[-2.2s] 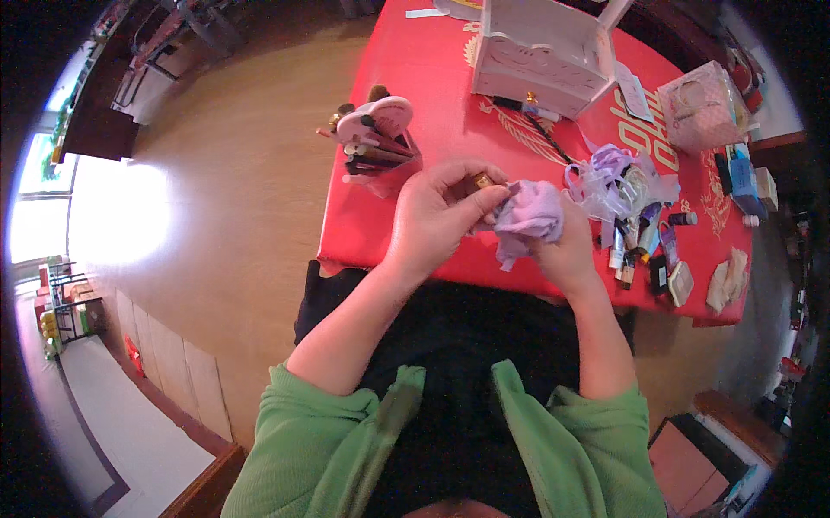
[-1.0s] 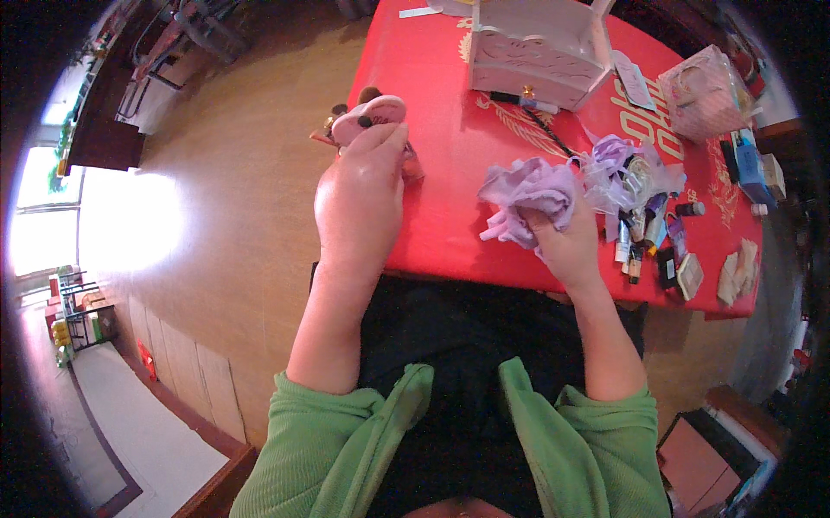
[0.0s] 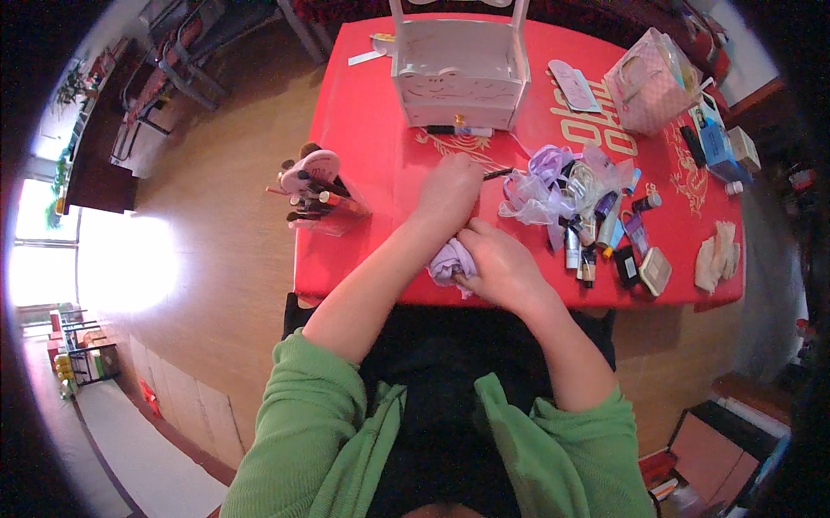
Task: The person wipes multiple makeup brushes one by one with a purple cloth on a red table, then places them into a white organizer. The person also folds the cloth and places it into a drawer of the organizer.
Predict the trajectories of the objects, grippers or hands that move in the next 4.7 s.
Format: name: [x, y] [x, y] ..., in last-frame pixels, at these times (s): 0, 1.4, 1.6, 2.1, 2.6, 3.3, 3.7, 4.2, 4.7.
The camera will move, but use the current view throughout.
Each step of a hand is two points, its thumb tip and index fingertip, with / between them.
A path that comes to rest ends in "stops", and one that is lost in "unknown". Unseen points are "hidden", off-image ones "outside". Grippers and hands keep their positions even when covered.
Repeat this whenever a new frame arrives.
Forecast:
purple cloth: [451, 263] [483, 190] [477, 196] [495, 183] [474, 199] [478, 216] [471, 209] [486, 198] [497, 188]
thin black makeup brush: [493, 175] [449, 232] [452, 229] [461, 221] [440, 203] [407, 177] [461, 203] [444, 235] [462, 236]
left hand: [470, 181]/[468, 174] [436, 225]/[447, 235] [442, 232]/[448, 234] [451, 239]/[449, 239] [446, 233]/[447, 237] [429, 200]/[438, 205] [450, 236]/[456, 240] [452, 241]/[452, 234] [459, 254]/[449, 251]
right hand: [459, 277]/[461, 240] [475, 186]/[480, 177] [461, 198]/[469, 185] [482, 179]/[489, 175] [465, 195]/[474, 182] [479, 197]/[480, 190] [456, 222]/[467, 206] [472, 202]/[480, 190] [485, 191]/[495, 181]

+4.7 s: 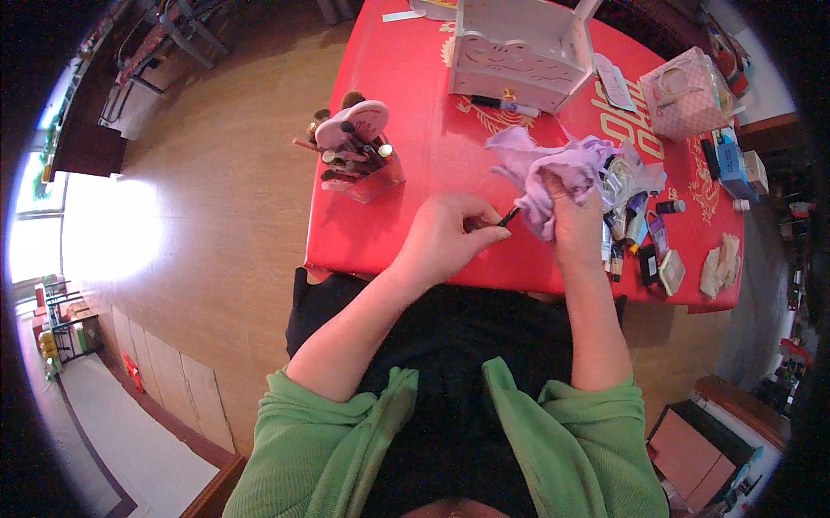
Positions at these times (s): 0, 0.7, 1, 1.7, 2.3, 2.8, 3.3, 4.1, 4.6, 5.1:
purple cloth: [547, 171] [510, 203] [497, 223] [474, 222] [464, 243] [465, 244] [513, 208] [512, 176] [518, 172] [558, 161]
thin black makeup brush: [510, 216] [510, 172] [473, 198] [348, 131] hidden hidden hidden hidden hidden hidden
white cosmetic tube with black cap: [504, 105] [504, 105] [504, 105] [504, 105] [504, 105] [503, 113] [502, 136] [502, 184] [501, 214] [505, 180]
left hand: [502, 235]/[489, 231] [477, 199]/[475, 192] [478, 204]/[477, 192] [351, 159]/[346, 144] [480, 140]/[493, 119] [473, 121]/[475, 106] [490, 165]/[490, 170] [492, 221]/[490, 215] [494, 225]/[489, 219] [489, 214]/[490, 219]
right hand: [537, 173]/[543, 163] [499, 223]/[511, 185] [483, 242]/[491, 201] [476, 249]/[483, 210] [473, 256]/[475, 231] [470, 258]/[477, 236] [504, 223]/[509, 201] [505, 178]/[509, 167] [508, 174]/[513, 163] [575, 146]/[562, 142]

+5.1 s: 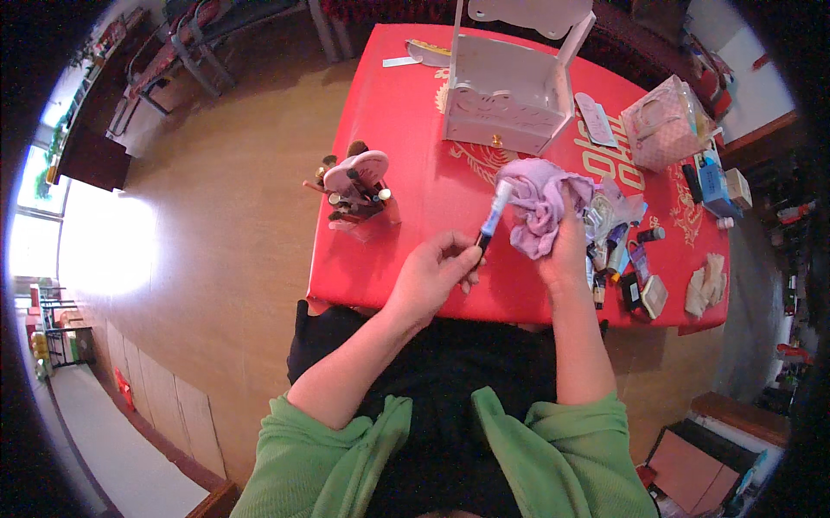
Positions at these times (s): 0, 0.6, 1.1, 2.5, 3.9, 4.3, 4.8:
purple cloth: [541, 201] [520, 208] [492, 219] [527, 216] [506, 231] stops
white cosmetic tube with black cap: [492, 220] [491, 248] [510, 200] [350, 214] [371, 204] hidden hidden
left hand: [477, 251]/[478, 256] [488, 264]/[478, 251] [480, 255]/[475, 247] [326, 204]/[323, 193] [359, 195]/[362, 164] [366, 203]/[364, 173] [378, 213]/[379, 199]
right hand: [556, 186]/[545, 183] [513, 207]/[518, 195] [482, 230]/[489, 214] [553, 195]/[540, 189] [531, 209]/[523, 204] [530, 207]/[521, 201] [527, 207]/[515, 201]

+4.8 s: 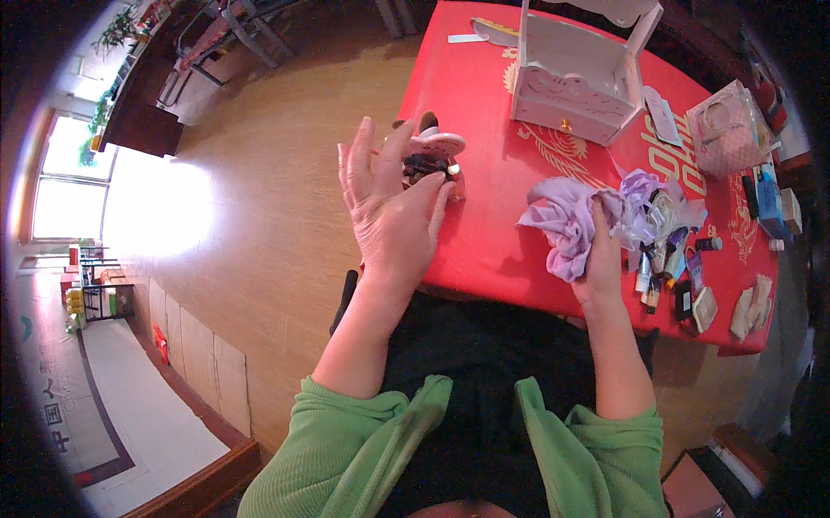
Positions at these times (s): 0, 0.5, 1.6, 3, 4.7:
clear holder full of makeup brushes: [433, 166] [427, 171] [533, 189] [615, 72] [589, 80]
white cosmetics organizer: [580, 75] [580, 75] [580, 75] [558, 77] [562, 84]
left hand: [443, 187]/[445, 172] [441, 214]/[379, 151] [527, 238]/[508, 150] [535, 127]/[532, 108] [573, 119]/[558, 65]
right hand: [593, 197]/[581, 190] [568, 200]/[555, 199] [508, 236]/[534, 165] [587, 104]/[609, 65] [606, 155]/[613, 130]

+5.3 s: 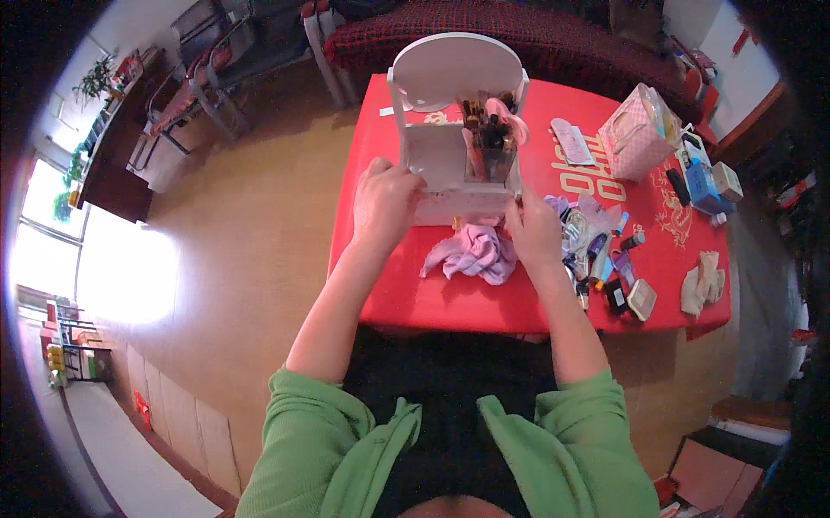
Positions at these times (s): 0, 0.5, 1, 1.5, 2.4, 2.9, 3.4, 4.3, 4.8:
purple cloth: [472, 254] [453, 284] [425, 281] [437, 308] [386, 302] [377, 293] stops
white cosmetics organizer: [456, 153] [445, 183] stops
white drawer with gold knob: [456, 218] [456, 218] [456, 218] [456, 218] [451, 276] stops
sheer lilac ribbon bow: [572, 224] [572, 224] [572, 224] [572, 224] [572, 224] [572, 224] [575, 218] [533, 235] [562, 254]
left hand: [413, 197]/[418, 187] [397, 251]/[390, 223] [415, 283]/[407, 265] [432, 304]/[421, 278] [377, 284]/[366, 257] [395, 270]/[362, 241] [382, 275]/[379, 255] [404, 285]/[409, 272] [405, 284]/[408, 271]
right hand: [512, 201]/[517, 190] [467, 289]/[473, 269] [429, 295]/[427, 273] [471, 302]/[463, 270] [461, 298]/[454, 302] [550, 276]/[551, 223] [605, 232]/[607, 215] [532, 250]/[530, 224] [567, 256]/[566, 223]

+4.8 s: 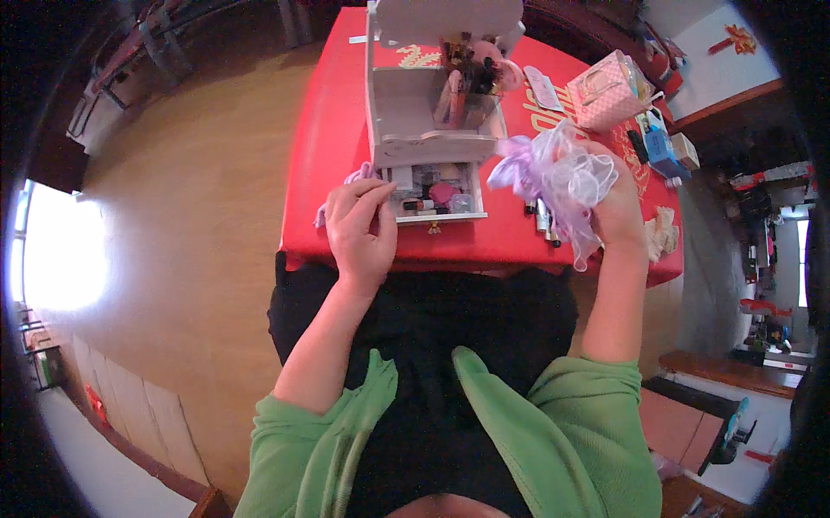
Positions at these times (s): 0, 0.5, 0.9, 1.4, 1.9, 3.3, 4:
sheer lilac ribbon bow: [555, 175] [439, 177] [450, 189] [443, 173] [458, 190] [444, 176] [436, 186]
left hand: [384, 203]/[391, 187] [409, 233]/[428, 208] [426, 229]/[432, 198] [424, 224]/[435, 188] [427, 216]/[436, 183] [429, 225]/[433, 200] [428, 223]/[436, 196]
right hand: [562, 176]/[559, 146] [440, 191]/[428, 167] [487, 208]/[470, 176] [443, 208]/[434, 186] [464, 253]/[459, 228] [441, 205]/[429, 176] [468, 215]/[465, 194]

